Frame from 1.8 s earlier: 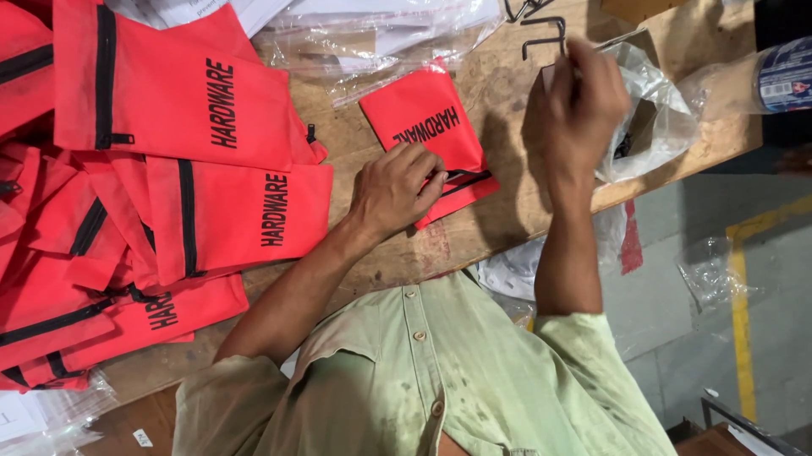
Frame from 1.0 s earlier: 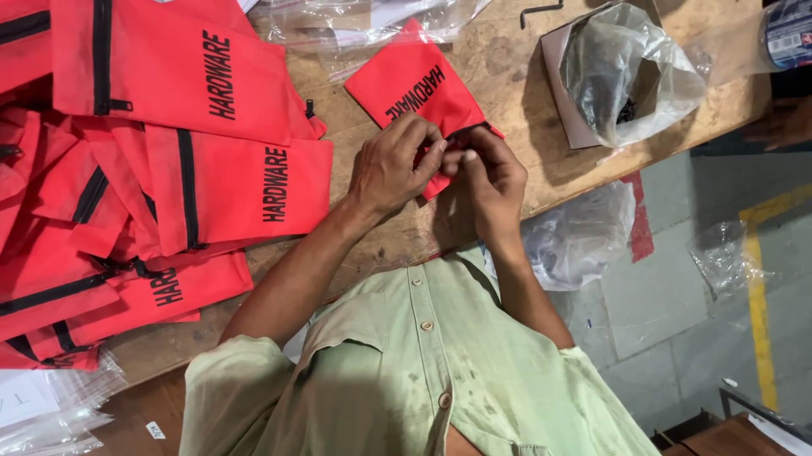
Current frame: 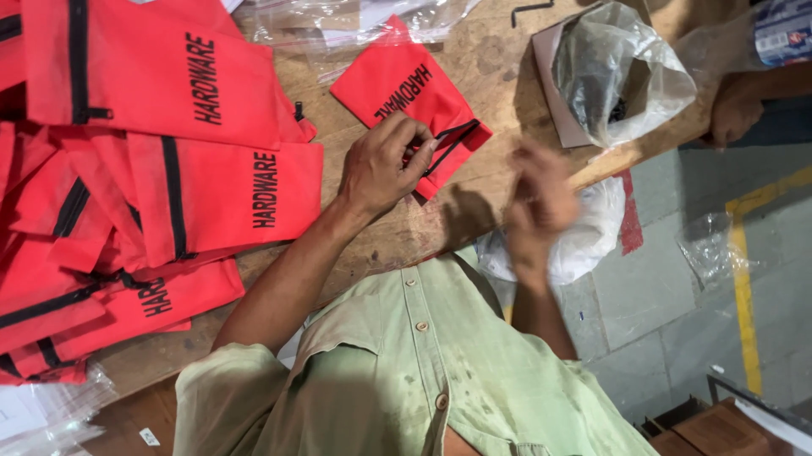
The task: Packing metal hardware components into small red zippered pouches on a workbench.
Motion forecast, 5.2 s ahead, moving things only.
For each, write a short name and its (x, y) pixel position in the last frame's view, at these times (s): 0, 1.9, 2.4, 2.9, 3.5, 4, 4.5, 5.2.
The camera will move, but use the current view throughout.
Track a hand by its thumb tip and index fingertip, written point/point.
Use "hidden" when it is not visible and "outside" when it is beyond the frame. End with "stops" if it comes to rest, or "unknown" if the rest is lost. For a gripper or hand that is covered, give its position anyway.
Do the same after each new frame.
red zippered HARDWARE pouch: (411, 106) (446, 118) stops
left hand: (433, 144)/(422, 138) (447, 205)/(435, 199) (451, 193)/(450, 170) (436, 148)/(468, 157) (412, 141)/(427, 109) (370, 111)/(424, 94) (365, 113)/(423, 94) (373, 117)/(427, 107)

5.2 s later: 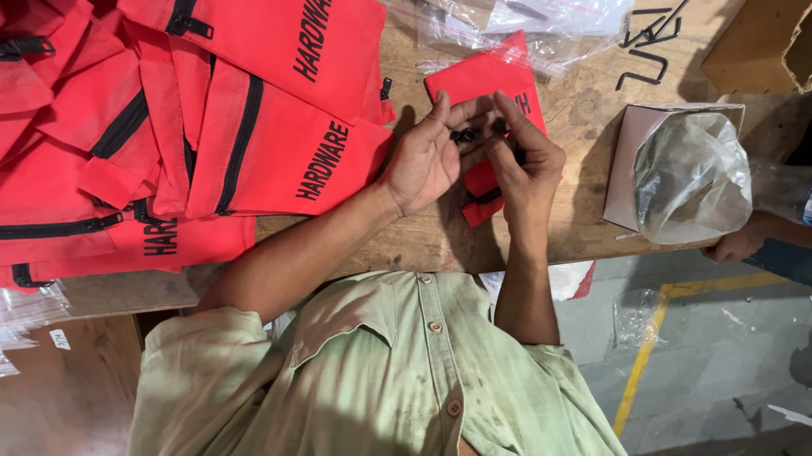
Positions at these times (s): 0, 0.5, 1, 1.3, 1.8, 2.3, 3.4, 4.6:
handful of small black screws: (469, 133) (469, 125) (473, 127) (504, 125) (557, 122) (495, 120) hidden hidden
left hand: (435, 95)/(493, 105) (432, 91)/(494, 94) (439, 93)/(498, 98) (478, 130)/(499, 99) (480, 124)/(501, 118) (456, 101)/(469, 65) (496, 146)/(513, 68) (450, 162)/(477, 148)
right hand: (491, 133)/(502, 96) (545, 136)/(558, 89) (526, 139)/(561, 86) (499, 121)/(509, 92) (584, 124)/(574, 101) (551, 116)/(500, 98) (520, 122)/(479, 113) (459, 136)/(446, 133)

